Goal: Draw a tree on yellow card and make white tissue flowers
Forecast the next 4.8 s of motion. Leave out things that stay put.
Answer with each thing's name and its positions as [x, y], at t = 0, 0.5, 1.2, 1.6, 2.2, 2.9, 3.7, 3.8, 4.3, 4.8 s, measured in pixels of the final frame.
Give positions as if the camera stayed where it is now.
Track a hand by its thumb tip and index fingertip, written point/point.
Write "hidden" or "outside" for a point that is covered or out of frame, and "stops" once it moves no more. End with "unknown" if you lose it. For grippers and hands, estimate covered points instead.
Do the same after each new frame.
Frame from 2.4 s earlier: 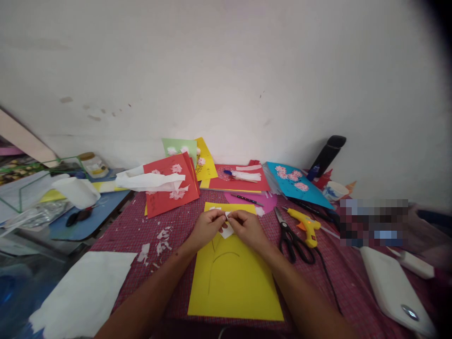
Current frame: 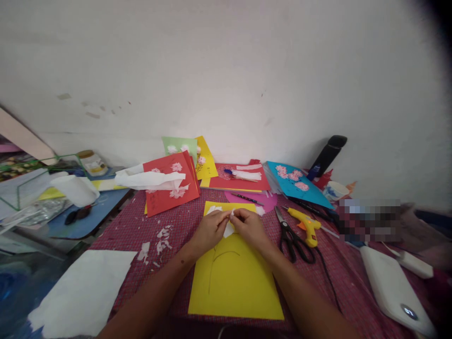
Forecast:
white tissue square: [232, 214] [231, 214] [230, 214] [231, 214] [231, 215] [231, 215] [231, 215] [229, 215] [226, 213] [219, 209]
left hand: [228, 219]/[235, 214] [227, 219]/[234, 213] [227, 219]/[233, 216] [227, 220]/[234, 214] [227, 219]/[234, 215] [227, 219]/[233, 215] [228, 219]/[233, 218] [227, 218]/[231, 219] [219, 209]/[221, 217] [215, 206]/[217, 213]
right hand: [232, 216]/[235, 224] [232, 217]/[232, 223] [232, 218]/[230, 223] [232, 216]/[232, 223] [231, 218]/[231, 223] [232, 217]/[232, 224] [232, 218]/[232, 225] [231, 218]/[232, 226] [234, 218]/[234, 223] [242, 212]/[242, 217]

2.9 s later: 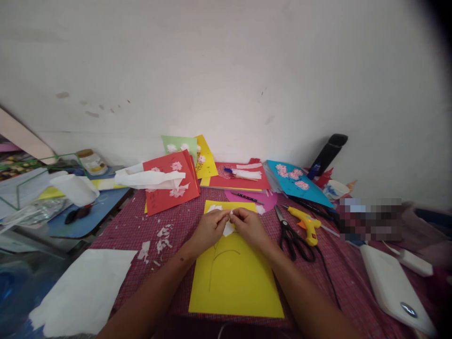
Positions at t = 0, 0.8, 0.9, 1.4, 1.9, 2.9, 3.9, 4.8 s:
white tissue square: [231, 214] [231, 214] [229, 214] [226, 212] [219, 208] [231, 201] hidden hidden
white tissue square: hidden hidden hidden hidden [240, 220] [240, 217] [233, 211] [230, 213]
left hand: [227, 218]/[234, 214] [228, 218]/[233, 217] [227, 217]/[231, 218] [219, 208]/[221, 215] [216, 205]/[217, 212] [228, 208]/[231, 206] [231, 213]/[232, 216] [229, 210]/[228, 214]
right hand: [232, 216]/[232, 222] [232, 217]/[232, 224] [231, 217]/[232, 225] [234, 217]/[234, 222] [242, 211]/[242, 216] [247, 220]/[246, 220] [235, 214]/[234, 210] [236, 215]/[235, 220]

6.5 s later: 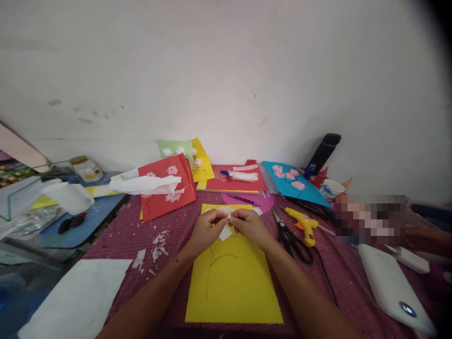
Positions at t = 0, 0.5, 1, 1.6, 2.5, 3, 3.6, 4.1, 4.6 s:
white tissue square: [229, 217] [230, 216] [229, 217] [229, 216] [228, 218] [227, 218] [228, 216] [228, 215] [220, 207]
left hand: [227, 219]/[230, 220] [226, 220]/[230, 221] [227, 220]/[230, 222] [226, 220]/[229, 223] [227, 219]/[227, 221] [226, 219]/[226, 222] [225, 220]/[228, 223] [222, 215]/[222, 218] [212, 206]/[212, 208]
right hand: [230, 219]/[233, 226] [231, 218]/[231, 226] [230, 219]/[234, 227] [230, 221]/[231, 227] [231, 220]/[231, 226] [230, 220]/[231, 227] [229, 220]/[229, 228] [231, 219]/[231, 227] [241, 211]/[242, 220]

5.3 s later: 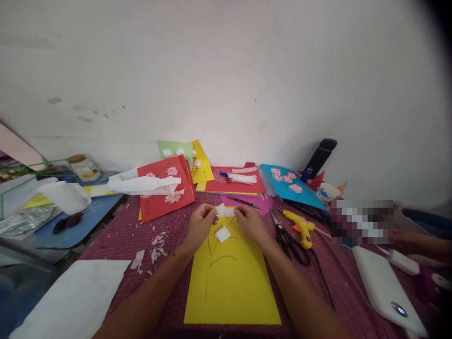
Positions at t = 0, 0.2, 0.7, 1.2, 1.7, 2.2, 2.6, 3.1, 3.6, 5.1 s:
white tissue square: [223, 234] [223, 234] [223, 234] [223, 234] [224, 232] [227, 217] [227, 217] [224, 214] [225, 215] [223, 220]
left hand: [217, 210]/[216, 212] [221, 214]/[221, 216] [221, 213]/[220, 210] [217, 211]/[215, 208] [218, 212]/[217, 210] [225, 218]/[227, 220] [225, 219]/[227, 219] [222, 214]/[221, 214] [223, 216]/[222, 215] [223, 216]/[226, 213]
right hand: [236, 210]/[234, 216] [234, 213]/[230, 206] [240, 208]/[236, 207] [231, 230]/[224, 221] [229, 235]/[226, 236] [228, 220]/[228, 220] [231, 217]/[229, 219] [232, 218]/[235, 223] [231, 217]/[234, 220] [231, 221]/[229, 225]

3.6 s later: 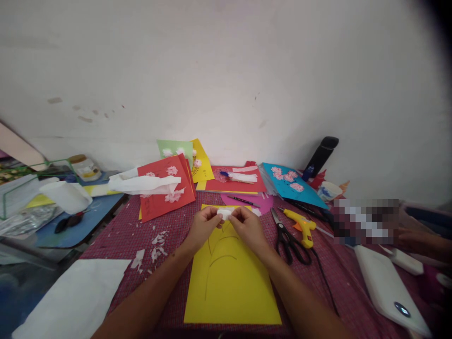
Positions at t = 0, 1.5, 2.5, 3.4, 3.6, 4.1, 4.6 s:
left hand: [223, 215]/[223, 215] [223, 215]/[226, 213] [222, 214]/[221, 211] [217, 212]/[217, 208] [218, 212]/[218, 207] [220, 217]/[224, 216] [221, 216]/[224, 217]
right hand: [232, 217]/[234, 219] [231, 220]/[229, 225] [229, 219]/[229, 220] [226, 219]/[231, 224] [226, 218]/[231, 224] [229, 213]/[230, 225] [224, 224]/[226, 223]

